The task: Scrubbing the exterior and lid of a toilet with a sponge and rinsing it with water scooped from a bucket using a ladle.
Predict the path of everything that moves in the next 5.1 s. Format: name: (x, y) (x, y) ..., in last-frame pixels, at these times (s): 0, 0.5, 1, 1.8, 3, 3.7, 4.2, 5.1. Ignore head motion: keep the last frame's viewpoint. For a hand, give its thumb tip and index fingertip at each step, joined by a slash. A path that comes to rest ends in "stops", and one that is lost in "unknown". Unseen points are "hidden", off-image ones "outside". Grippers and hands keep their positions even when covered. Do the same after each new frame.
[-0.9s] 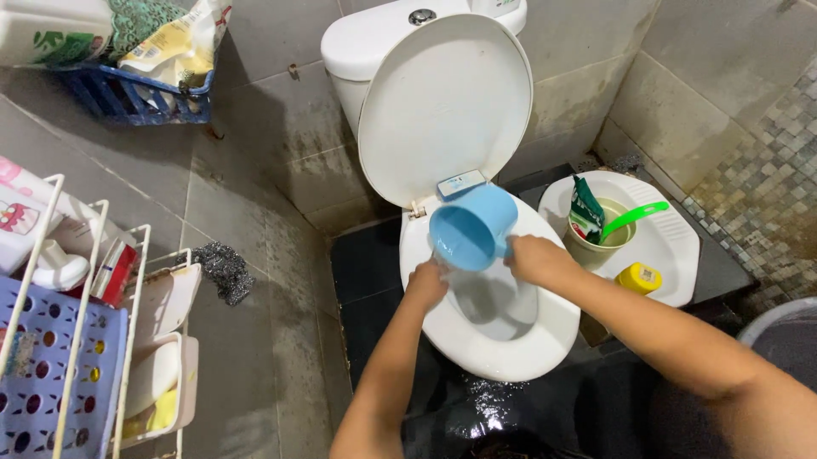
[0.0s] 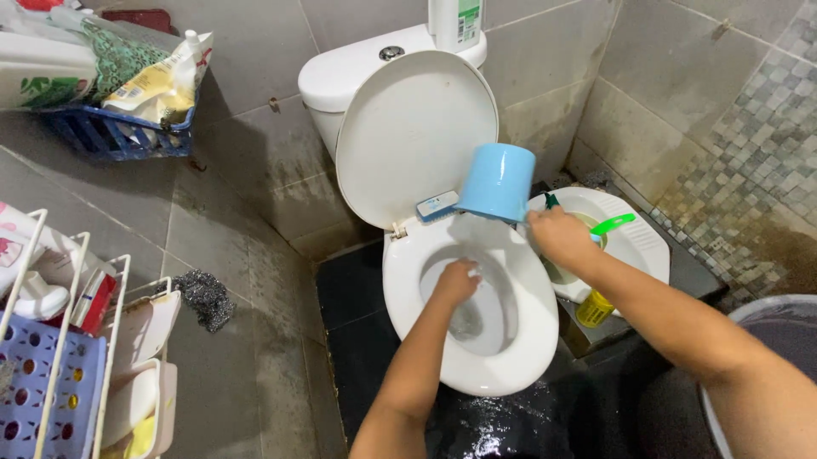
light blue plastic ladle: (498, 184) (465, 174) (641, 184) outside outside (514, 244) (442, 208) (433, 248)
left hand: (480, 280)/(479, 264) (450, 244)/(446, 232) (543, 247)/(543, 233) (772, 343)/(779, 328) (626, 283)/(629, 269) (443, 245)/(439, 235) (410, 244)/(404, 233) (412, 294)/(407, 277)
right hand: (540, 235)/(537, 222) (496, 229)/(509, 219) (657, 244)/(662, 252) outside outside (550, 259)/(548, 266) (457, 220)/(456, 226) (459, 268)/(462, 271)

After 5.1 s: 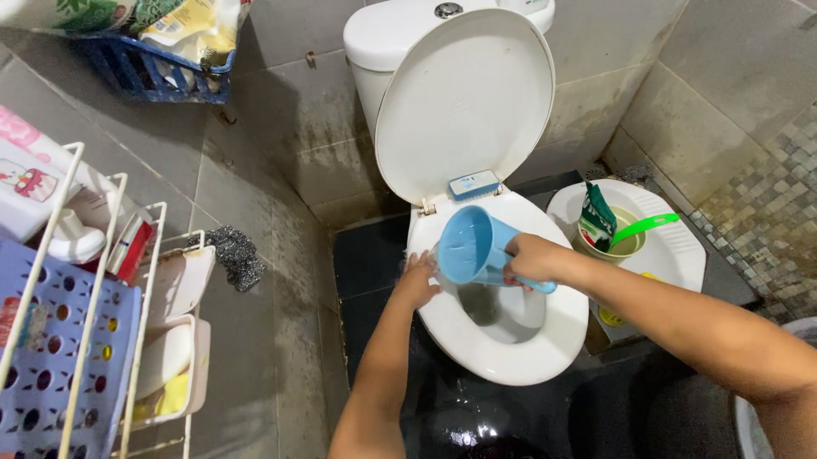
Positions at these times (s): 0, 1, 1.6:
light blue plastic ladle: (477, 249) (628, 292) (626, 208)
left hand: (440, 290)/(435, 271) (553, 334)/(548, 315) (556, 273)/(549, 252)
right hand: (505, 274)/(507, 277) (663, 328)/(665, 332) (640, 251)/(639, 247)

